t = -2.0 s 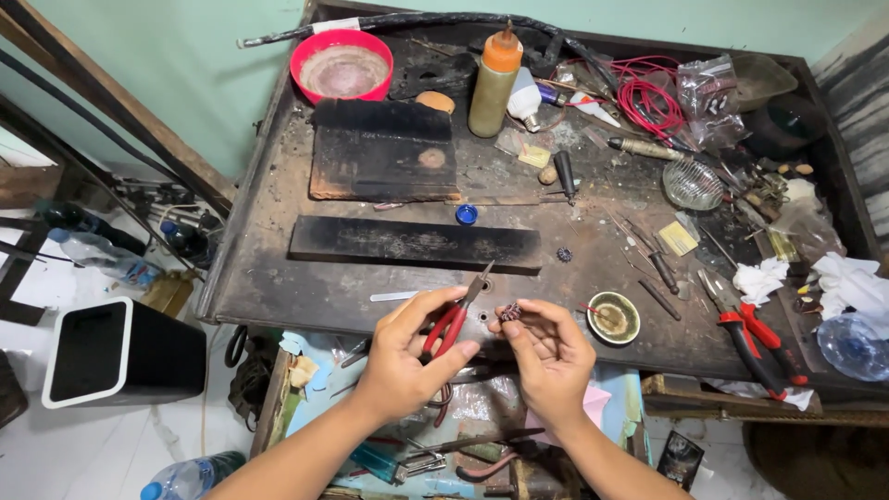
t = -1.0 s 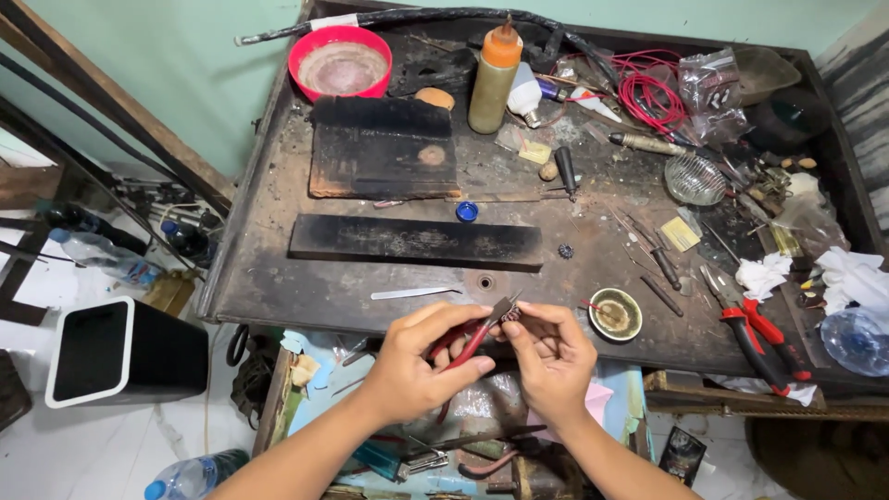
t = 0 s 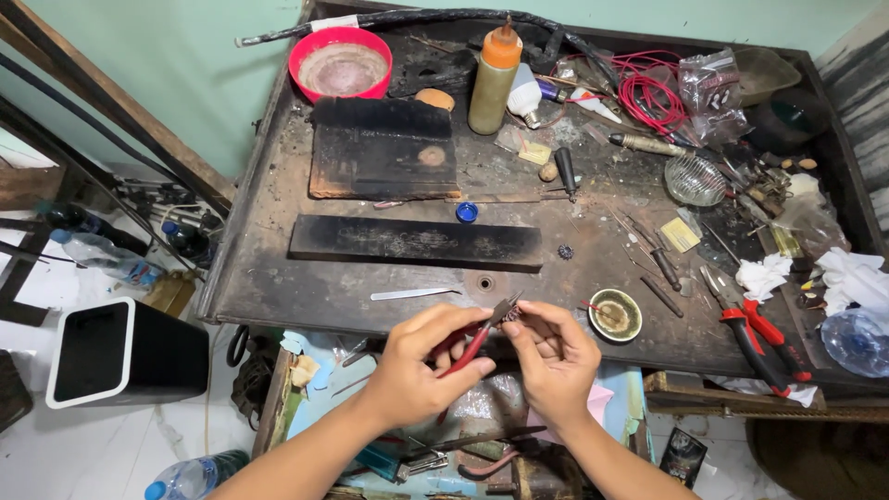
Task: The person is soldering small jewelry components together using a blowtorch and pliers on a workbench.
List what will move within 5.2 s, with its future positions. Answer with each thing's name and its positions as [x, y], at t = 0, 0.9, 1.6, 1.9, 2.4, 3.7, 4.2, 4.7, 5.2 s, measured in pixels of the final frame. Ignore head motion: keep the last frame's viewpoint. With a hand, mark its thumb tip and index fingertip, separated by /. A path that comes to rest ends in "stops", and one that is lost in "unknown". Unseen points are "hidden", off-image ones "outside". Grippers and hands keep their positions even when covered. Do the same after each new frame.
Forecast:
small red-handled pliers: [476, 336] [459, 332] [448, 318] [453, 330] [451, 351] [458, 339] [449, 313] [460, 322] [447, 314]
small ornate copper-colored jewelry piece: [511, 312] [498, 355] [508, 329] [510, 329] [508, 331] [512, 314] [512, 318] [527, 317] [521, 314]
left hand: [485, 358]/[486, 312] [477, 355]/[482, 347] [460, 348]/[463, 299] [464, 362]/[484, 318] [471, 367]/[487, 321] [478, 353]/[480, 308] [466, 336]/[465, 292] [478, 339]/[481, 307] [464, 341]/[456, 289]
right hand: [509, 326]/[520, 308] [494, 367]/[515, 360] [514, 343]/[522, 342] [516, 340]/[525, 345] [515, 342]/[524, 348] [518, 332]/[527, 331] [514, 331]/[527, 313] [524, 330]/[545, 315] [522, 327]/[536, 314]

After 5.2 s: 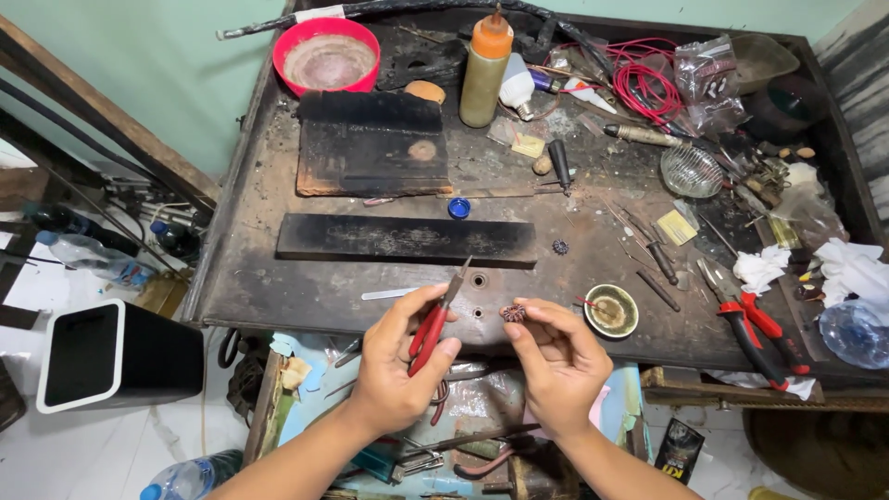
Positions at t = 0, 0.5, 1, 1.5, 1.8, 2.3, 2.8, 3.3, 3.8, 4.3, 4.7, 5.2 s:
small red-handled pliers: [436, 315] [440, 327] [462, 358] [471, 369] stops
left hand: [454, 343]/[444, 290] [459, 351]/[452, 293] [471, 355]/[493, 356] [480, 367]/[505, 366] [480, 363]/[503, 363] [485, 366]/[507, 367] [485, 366]/[508, 368] [485, 366]/[506, 368] [486, 366]/[505, 369] [486, 365]/[500, 376] stops
right hand: [513, 327]/[528, 314] [499, 337]/[513, 324] [507, 332]/[531, 314] [514, 327]/[530, 313] [522, 327]/[523, 303] stops

